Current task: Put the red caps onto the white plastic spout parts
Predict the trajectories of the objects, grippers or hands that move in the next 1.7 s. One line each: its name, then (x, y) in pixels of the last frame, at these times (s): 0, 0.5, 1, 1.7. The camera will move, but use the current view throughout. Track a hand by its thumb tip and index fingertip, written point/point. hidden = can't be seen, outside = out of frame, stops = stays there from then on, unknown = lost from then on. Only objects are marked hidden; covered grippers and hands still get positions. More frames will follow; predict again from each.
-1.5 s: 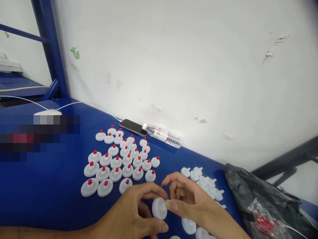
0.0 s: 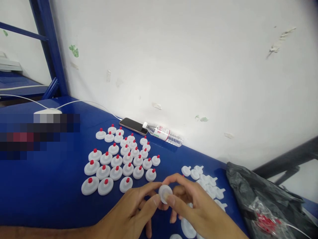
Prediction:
left hand: (162, 193)/(165, 188) (169, 205)/(165, 187) (170, 209)/(170, 199) (168, 209)/(167, 201)
right hand: (163, 196)/(163, 190) (166, 211)/(163, 192) (164, 211)/(164, 196) (161, 218)/(163, 198)

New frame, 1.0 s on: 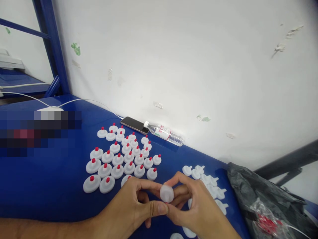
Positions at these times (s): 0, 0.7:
right hand: (165, 210)/(166, 195) (162, 216)/(165, 197)

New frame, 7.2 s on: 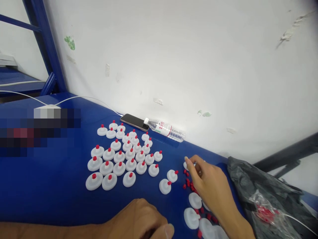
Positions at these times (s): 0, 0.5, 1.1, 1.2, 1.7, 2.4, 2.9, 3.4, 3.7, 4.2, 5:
white plastic spout part: (187, 165) (188, 161) (167, 209) (170, 212) (168, 211) (166, 207) (165, 203) (163, 204) (163, 205) (161, 206) (160, 212)
right hand: (186, 161)/(191, 171) (193, 159)/(194, 164) (181, 174)/(182, 184) (188, 168)/(189, 175) (190, 177)/(188, 180) (183, 176)/(179, 176) (173, 199)/(173, 199) (173, 204)/(173, 204) (173, 196)/(178, 211) (171, 195)/(174, 214) (167, 196)/(171, 218)

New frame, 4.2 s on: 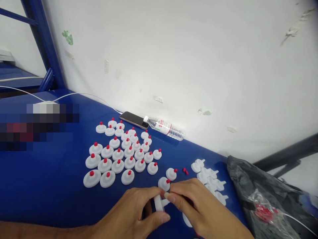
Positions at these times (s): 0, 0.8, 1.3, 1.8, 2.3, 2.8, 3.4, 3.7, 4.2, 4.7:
white plastic spout part: (160, 204) (158, 210) (186, 163) (173, 165) stops
white plastic spout part: (196, 167) (196, 167) (195, 167) (195, 167) (187, 163) (165, 204) (165, 206) (165, 204) (164, 203) (161, 198)
small red cap: (187, 173) (187, 173) (187, 173) (187, 173) (187, 173) (187, 173) (188, 173) (185, 179) (176, 195) hidden
left hand: (168, 214)/(167, 207) (169, 219)/(170, 219) (168, 196)/(169, 198) (171, 201)/(170, 211) (168, 204)/(171, 203) (172, 213)/(168, 196) (172, 217)/(166, 199) (173, 213)/(166, 197) (171, 212)/(164, 192) (169, 206)/(167, 199)
right hand: (169, 193)/(173, 213) (166, 194)/(169, 216) (191, 158)/(205, 179) (196, 161)/(198, 164) (196, 160)/(196, 163) (187, 164)/(186, 171) (192, 170)/(188, 172) (185, 170)/(185, 169) (170, 203)/(173, 198) (172, 185)/(173, 205)

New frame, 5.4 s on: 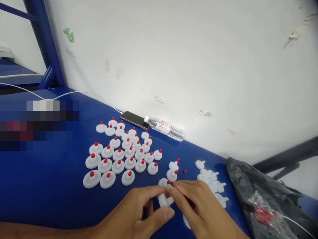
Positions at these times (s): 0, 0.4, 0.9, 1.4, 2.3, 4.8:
white plastic spout part: (164, 200) (182, 186) (175, 192) (175, 192) (175, 192) hidden
white plastic spout part: (200, 165) (200, 165) (199, 164) (188, 168) (168, 206) (161, 198)
left hand: (173, 205)/(171, 202) (162, 193)/(168, 204) (160, 192)/(168, 218) (165, 201)/(172, 205) (171, 213)/(170, 198) (169, 203)/(167, 208)
right hand: (171, 186)/(180, 212) (180, 172)/(199, 193) (202, 162)/(204, 168) (194, 167)/(195, 171) (188, 171)/(183, 172) unknown

